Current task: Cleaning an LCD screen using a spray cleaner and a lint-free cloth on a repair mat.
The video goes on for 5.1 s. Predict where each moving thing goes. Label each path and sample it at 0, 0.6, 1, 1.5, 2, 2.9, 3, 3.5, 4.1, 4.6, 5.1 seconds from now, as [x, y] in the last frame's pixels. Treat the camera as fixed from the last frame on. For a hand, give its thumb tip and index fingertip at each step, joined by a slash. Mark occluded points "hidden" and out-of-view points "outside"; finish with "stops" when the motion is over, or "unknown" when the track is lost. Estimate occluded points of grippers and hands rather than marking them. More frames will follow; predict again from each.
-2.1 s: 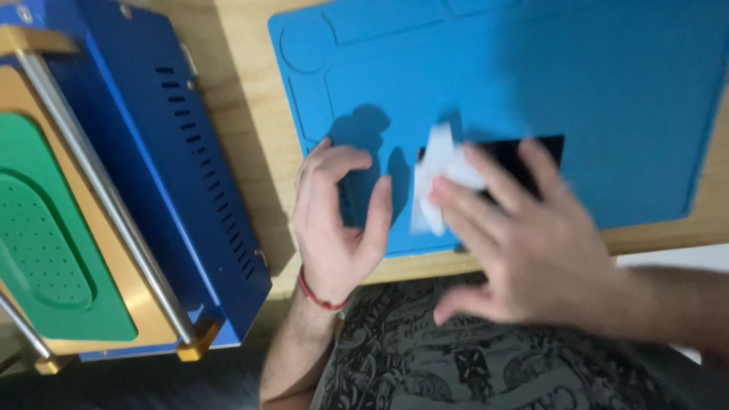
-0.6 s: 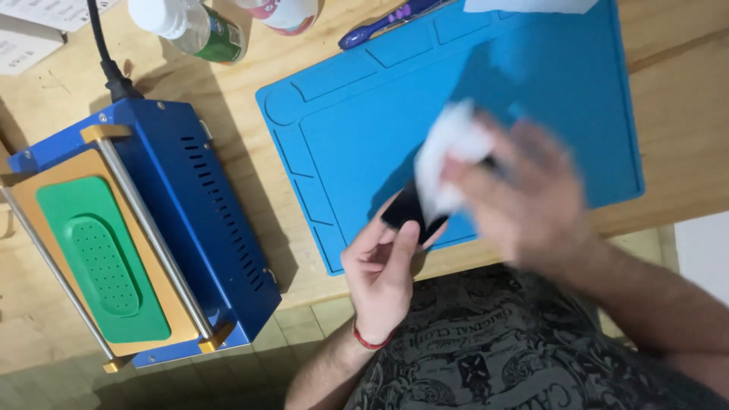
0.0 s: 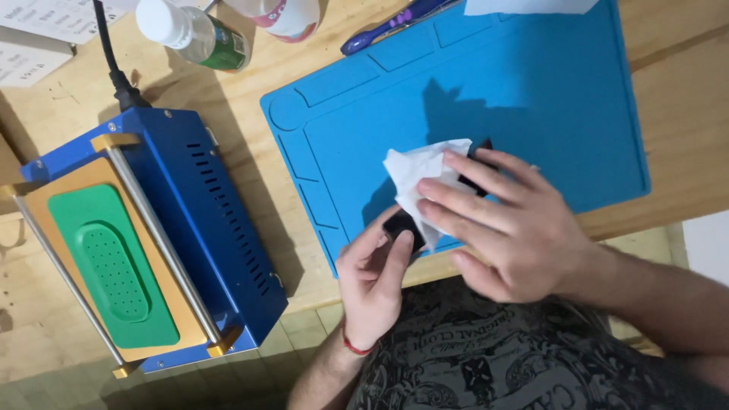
black LCD screen: [439, 196] [397, 190] [422, 174] [365, 135] [388, 136] [357, 141] [368, 140] [362, 138] stops
crumpled white cloth: [426, 180] [467, 96] [455, 141] [452, 144] [452, 141] [465, 144] [464, 151] [446, 241] [448, 261] [529, 122] [497, 126]
left hand: [408, 235]/[404, 203] [368, 182]/[370, 170] [399, 149]/[404, 148] [351, 141]/[361, 99] [348, 121]/[403, 91] [356, 120]/[315, 93] [346, 121]/[331, 99] [477, 205]/[478, 179] [496, 182]/[504, 178] [496, 307]/[502, 291] [625, 308]/[624, 308]
right hand: [440, 249]/[421, 208] [469, 97]/[470, 96] [433, 147]/[434, 128] [431, 143]/[441, 148] [441, 119]/[424, 129] [448, 161]/[413, 143] [442, 181]/[415, 164] [456, 232]/[460, 231] [451, 260]/[455, 245] [543, 120]/[523, 118] [504, 123]/[483, 111]

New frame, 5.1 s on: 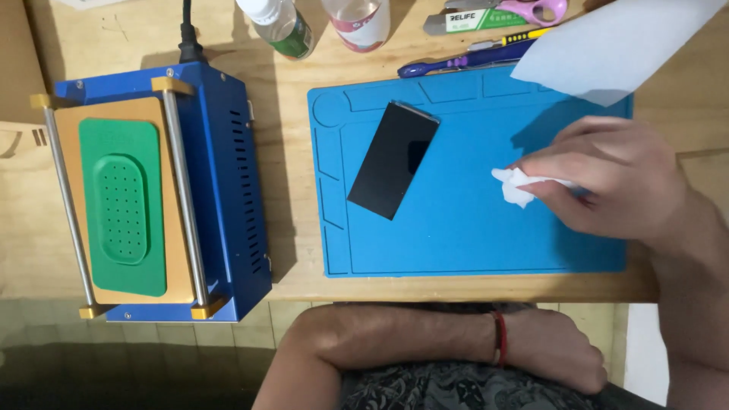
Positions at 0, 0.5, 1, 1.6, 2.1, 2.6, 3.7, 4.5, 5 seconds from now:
black LCD screen: [394, 159] [394, 159] [402, 158] [442, 156] [421, 144] [482, 153] [484, 187] [479, 191] [479, 191]
crumpled white cloth: [522, 186] [533, 178] [521, 184] [451, 223] [548, 181] [570, 174] [548, 150] [483, 172] [485, 147]
left hand: [578, 378]/[576, 378] [479, 238]/[475, 211] [413, 174]/[384, 149] [431, 160]/[459, 150] [422, 156]/[430, 142] [382, 158]/[417, 173] [454, 209]/[434, 156] [487, 244]/[484, 224] [472, 240]/[471, 231]
right hand: [528, 185]/[513, 170] [530, 183]/[531, 162] [515, 183]/[515, 170] [464, 226]/[466, 237] [530, 181]/[513, 179] [513, 168]/[555, 192] [508, 167]/[520, 156] [512, 176]/[483, 172] [461, 266]/[485, 148]

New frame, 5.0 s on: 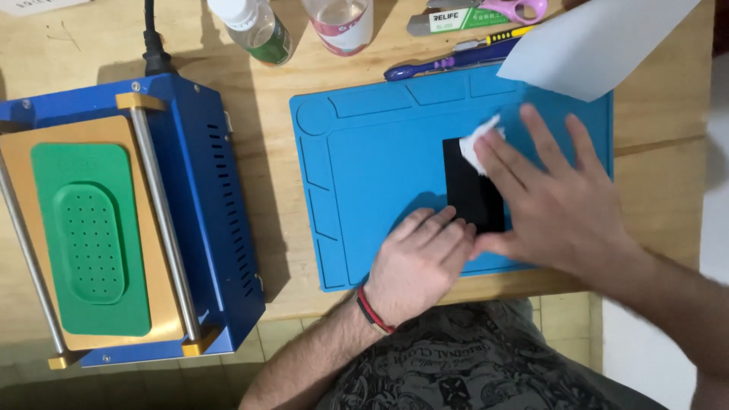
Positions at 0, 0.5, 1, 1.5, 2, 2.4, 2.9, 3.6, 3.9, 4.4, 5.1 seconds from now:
crumpled white cloth: [480, 145] [471, 176] [464, 204] [478, 208] [472, 229] [459, 174] [459, 238] [504, 231] [496, 164] [478, 219] [492, 217]
left hand: [474, 240]/[471, 231] [479, 247]/[469, 232] [480, 246]/[460, 243] [411, 242]/[436, 218] [412, 240]/[433, 222] [442, 309]/[456, 297] [454, 315]/[467, 301] [464, 231]/[455, 187] [468, 234]/[459, 185] [478, 247]/[444, 181] [477, 247]/[445, 186]
right hand: [464, 266]/[479, 146] [464, 285]/[470, 179] [470, 310]/[461, 204] [482, 310]/[473, 207] [490, 329]/[470, 232] [462, 272]/[456, 176] [475, 342]/[459, 236] [503, 324]/[493, 229] [469, 260]/[498, 160] [465, 321]/[476, 216] [479, 305]/[489, 211]

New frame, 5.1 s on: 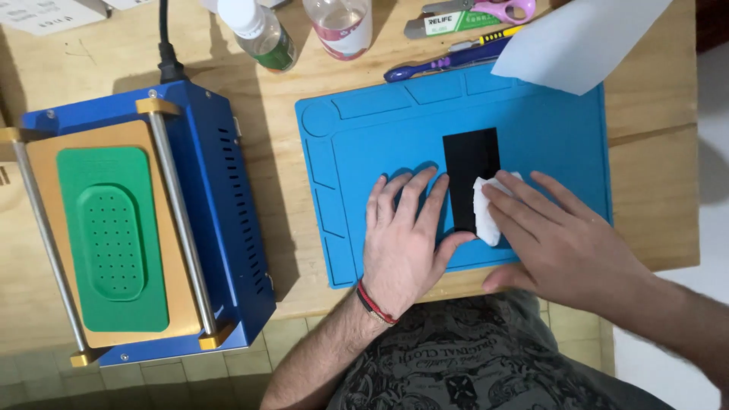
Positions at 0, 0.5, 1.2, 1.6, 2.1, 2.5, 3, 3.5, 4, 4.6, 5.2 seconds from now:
black LCD screen: [473, 182] [473, 182] [473, 182] [473, 182] [473, 182] [470, 172] [480, 172] [465, 151] [449, 139] [474, 141] [481, 131]
crumpled white cloth: [491, 206] [457, 156] [453, 176] [445, 144] [573, 67] [501, 134] [492, 123] [548, 70] [533, 86] [520, 142] [528, 138]
left hand: [478, 234]/[444, 178] [474, 236]/[437, 175] [421, 223]/[410, 222] [450, 230]/[438, 228] [503, 234]/[492, 198] [492, 222]/[487, 209] [501, 222]/[490, 194] [486, 156]/[484, 143] [458, 129]/[458, 116] [424, 112]/[431, 129] [495, 171]/[443, 120]
right hand: [482, 291]/[488, 200] [462, 266]/[444, 168] [459, 280]/[436, 183] [464, 148]/[450, 149] [583, 49]/[561, 69] [479, 132]/[480, 137] [494, 94]/[496, 112] [560, 51]/[520, 66] [496, 87]/[519, 87] [473, 163]/[513, 158] [486, 142]/[508, 164]

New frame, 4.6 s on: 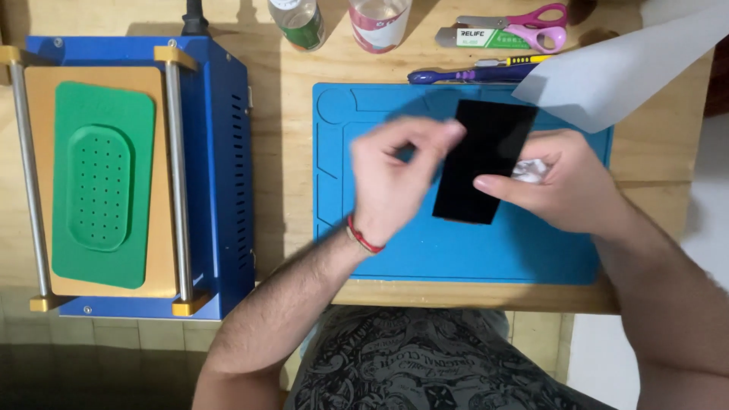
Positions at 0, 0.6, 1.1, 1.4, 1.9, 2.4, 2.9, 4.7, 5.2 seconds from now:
black LCD screen: [483, 162] [492, 153] [501, 139] [485, 166] [476, 161] [487, 163] [475, 153] stops
crumpled white cloth: [529, 171] [536, 169] [545, 160] [544, 171] [536, 191] [580, 159] [634, 134] hidden hidden
left hand: [445, 124]/[448, 141] [501, 195]/[459, 136] [443, 119]/[444, 95] [435, 128]/[438, 135] [477, 161]/[499, 108] [453, 138]/[512, 147] [452, 138]/[500, 132] [506, 180]/[505, 168] [510, 180]/[506, 170]
right hand: [479, 183]/[519, 186] [496, 165]/[512, 190] [507, 153]/[535, 175] [494, 178]/[533, 186] [484, 194]/[499, 144] [504, 177]/[578, 98] [578, 105]/[578, 113] unknown

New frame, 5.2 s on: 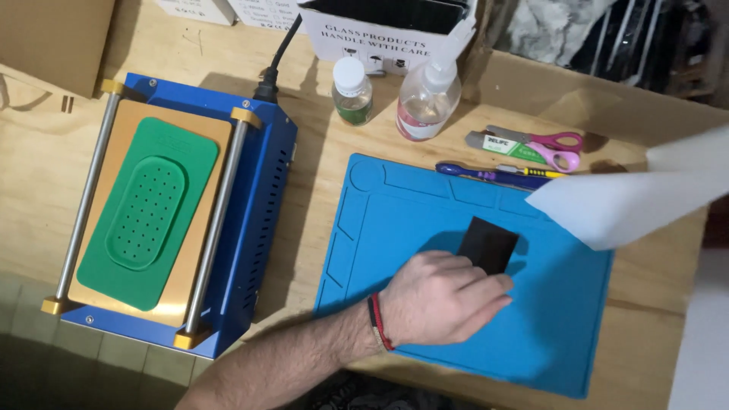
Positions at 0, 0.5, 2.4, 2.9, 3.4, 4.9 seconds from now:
black LCD screen: [483, 260] [477, 287] [456, 318] stops
white wipe roll: [691, 154] [691, 154] [579, 386] [662, 297] [718, 151] [724, 197]
white wipe sheet: [615, 205] [615, 205] [501, 376] [493, 371] [490, 381] [437, 231]
left hand: [508, 297]/[506, 286] [505, 337]/[506, 327] [431, 382]/[462, 367] [443, 373]/[480, 349] [465, 403]/[512, 378] [411, 233]/[395, 260]

